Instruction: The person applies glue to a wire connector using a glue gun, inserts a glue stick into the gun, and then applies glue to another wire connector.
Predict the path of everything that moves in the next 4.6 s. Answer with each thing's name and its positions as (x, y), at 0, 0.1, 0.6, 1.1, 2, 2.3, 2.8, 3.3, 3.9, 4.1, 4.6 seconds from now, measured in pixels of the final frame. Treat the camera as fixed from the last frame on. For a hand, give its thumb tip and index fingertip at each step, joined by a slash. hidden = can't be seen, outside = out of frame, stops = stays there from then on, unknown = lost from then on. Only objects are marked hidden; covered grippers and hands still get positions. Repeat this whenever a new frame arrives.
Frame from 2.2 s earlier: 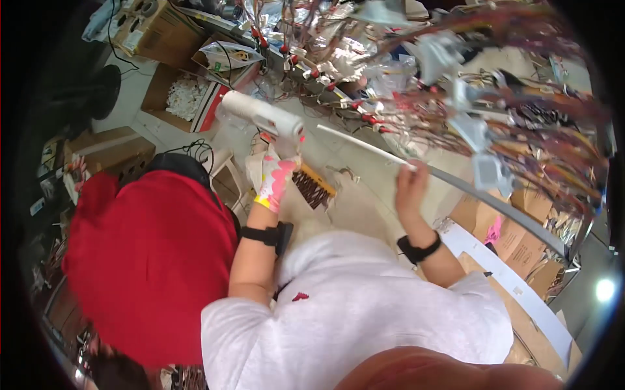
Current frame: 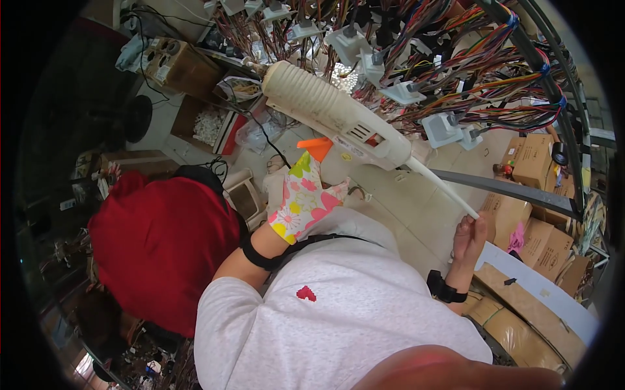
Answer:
white hot glue gun: (337, 119) (340, 116) (468, 215) (493, 227) (497, 212) (493, 213) (470, 227) (463, 229) stops
white glue stick: (442, 186) (449, 189) (496, 297) (500, 307) (521, 276) (520, 274) (509, 284) (504, 294) stops
white wire connector with colored wires: hidden hidden hidden (468, 136) (470, 146) (473, 155) (470, 167) stops
left hand: (332, 183)/(341, 173) (343, 191)/(342, 176) (421, 250)/(434, 229) (455, 157)/(458, 156) (455, 144)/(458, 141) (460, 154)/(462, 152) (456, 163)/(461, 161) (457, 166)/(459, 157) stops
right hand: (483, 220)/(479, 214) (488, 229)/(482, 211) (436, 238)/(450, 207) (467, 243)/(482, 222) (483, 234)/(489, 207) (480, 235)/(482, 209) (457, 247)/(462, 226) (453, 247)/(459, 228) (458, 241)/(460, 226) stops

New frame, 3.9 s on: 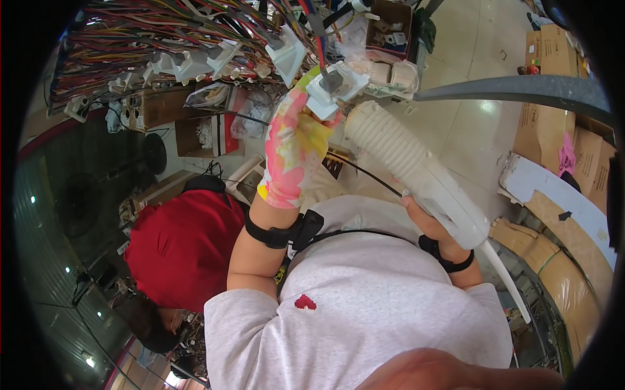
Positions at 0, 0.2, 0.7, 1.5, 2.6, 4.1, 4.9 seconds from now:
white hot glue gun: (417, 173) (418, 173) (416, 171) (424, 166) (422, 169) (431, 158) (434, 167)
white glue stick: (507, 281) (505, 281) (503, 279) (509, 277) (514, 277) (522, 276) (534, 269)
white wire connector with colored wires: (336, 89) (335, 89) (337, 88) (339, 88) (338, 85) (335, 87) (324, 93)
left hand: (293, 109)/(317, 86) (291, 110)/(312, 88) (300, 104)/(316, 85) (303, 99)/(323, 85) (299, 102)/(318, 76) (298, 97)/(319, 76) (295, 80)/(309, 90)
right hand: (410, 199)/(406, 174) (408, 196)/(407, 173) (408, 193)/(411, 169) (413, 191)/(414, 176) (413, 194)/(415, 171) (426, 189)/(420, 174) (424, 195)/(424, 171)

